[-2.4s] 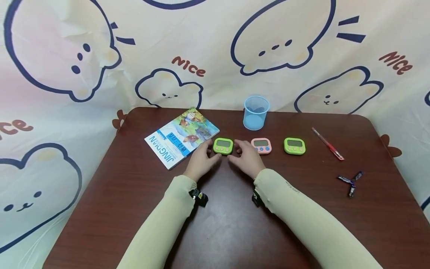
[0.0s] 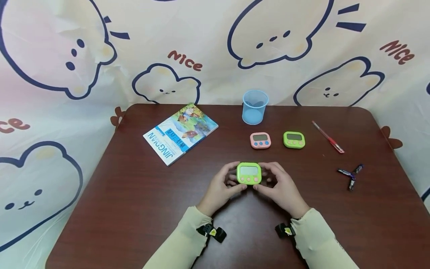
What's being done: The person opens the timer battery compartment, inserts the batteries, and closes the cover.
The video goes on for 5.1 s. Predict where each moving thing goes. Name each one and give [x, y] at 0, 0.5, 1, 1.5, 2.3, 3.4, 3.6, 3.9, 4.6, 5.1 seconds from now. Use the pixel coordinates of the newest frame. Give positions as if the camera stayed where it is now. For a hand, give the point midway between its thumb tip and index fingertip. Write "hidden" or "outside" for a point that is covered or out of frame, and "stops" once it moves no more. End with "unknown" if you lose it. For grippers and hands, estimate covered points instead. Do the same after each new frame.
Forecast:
green digital timer: [249, 173] [250, 176] [254, 178] [251, 183] [247, 182] [243, 183] [243, 184] [242, 185] [241, 185] [240, 182]
left hand: [240, 174] [239, 176] [245, 178] [249, 184] [244, 182] [239, 186] stops
right hand: [251, 176] [252, 177] [248, 179] [245, 184] stops

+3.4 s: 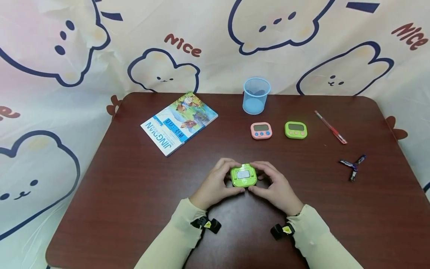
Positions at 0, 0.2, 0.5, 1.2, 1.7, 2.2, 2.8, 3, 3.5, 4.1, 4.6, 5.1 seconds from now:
green digital timer: [243, 176] [243, 177] [242, 178] [241, 177] [241, 174] [246, 170] [250, 170] [253, 176] [252, 173] [246, 177] stops
green battery cover: [245, 184] [244, 185] [243, 185] [242, 184] [243, 182] [252, 175] [257, 173] [260, 175] [254, 165] [246, 170] stops
left hand: [239, 178] [239, 179] [238, 180] [237, 180] [236, 177] [240, 173] [240, 168] [239, 167] [240, 169] [242, 171] [243, 172] [241, 168]
right hand: [244, 176] [244, 177] [243, 179] [242, 178] [243, 175] [249, 169] [253, 166] [253, 167] [252, 162] [243, 169] [243, 170] [247, 168]

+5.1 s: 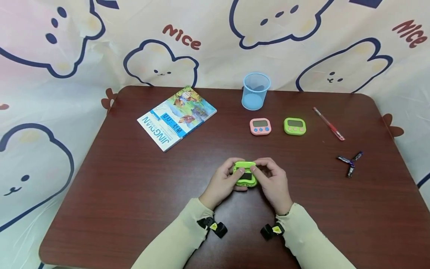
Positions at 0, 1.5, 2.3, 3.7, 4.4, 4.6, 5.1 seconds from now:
green battery cover: [245, 164] [282, 166] [278, 167] stops
dark AAA battery: [357, 156] [357, 156] [357, 156] [331, 150] [262, 164] [255, 165] [248, 166]
right hand: [247, 164] [285, 167] [311, 164] [333, 154] [262, 166] [256, 167] [253, 164]

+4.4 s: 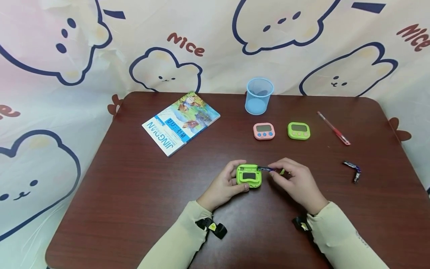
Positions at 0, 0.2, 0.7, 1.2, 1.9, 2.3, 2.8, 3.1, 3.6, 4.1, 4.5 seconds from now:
green digital timer: [249, 176] [249, 176] [249, 177] [248, 177] [249, 177] [249, 176] [249, 176] [249, 177] [249, 178] [247, 179] [248, 184]
green battery cover: [282, 172] [282, 172] [282, 172] [282, 172] [282, 172] [284, 171] [270, 168] [257, 170] [246, 168] [244, 170] [244, 172]
dark AAA battery: [265, 169] [259, 170] [252, 171] [247, 170] [248, 170] [249, 170] [249, 170] [246, 170] hidden hidden hidden
right hand: [265, 170] [259, 171] [256, 169] [252, 170] [275, 163] [281, 171] [271, 171] [260, 171] [248, 169] [244, 168] [242, 169]

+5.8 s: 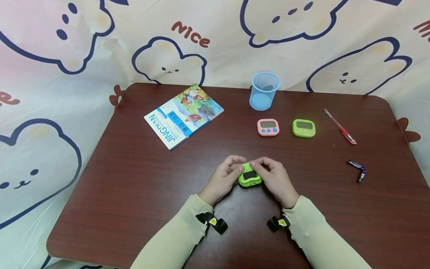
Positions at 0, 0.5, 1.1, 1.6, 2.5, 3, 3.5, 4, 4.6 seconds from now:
green digital timer: [250, 175] [249, 166] [249, 167] [247, 165] [247, 168] [249, 168] [247, 169] [244, 164] [245, 160]
green battery cover: [247, 167] [248, 159] [249, 160] [247, 158] [248, 159] [250, 159] hidden hidden hidden

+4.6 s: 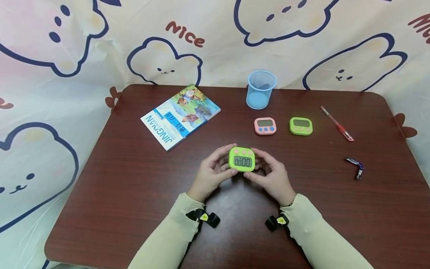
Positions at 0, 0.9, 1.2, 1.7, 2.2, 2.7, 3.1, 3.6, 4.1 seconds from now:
green digital timer: [242, 159] [241, 155] [241, 155] [245, 155] [246, 156] [242, 165] [241, 160] [241, 155] [238, 150]
left hand: [231, 158] [226, 154] [226, 156] [232, 163] [232, 163] [232, 163] [229, 160] [225, 156] [224, 152]

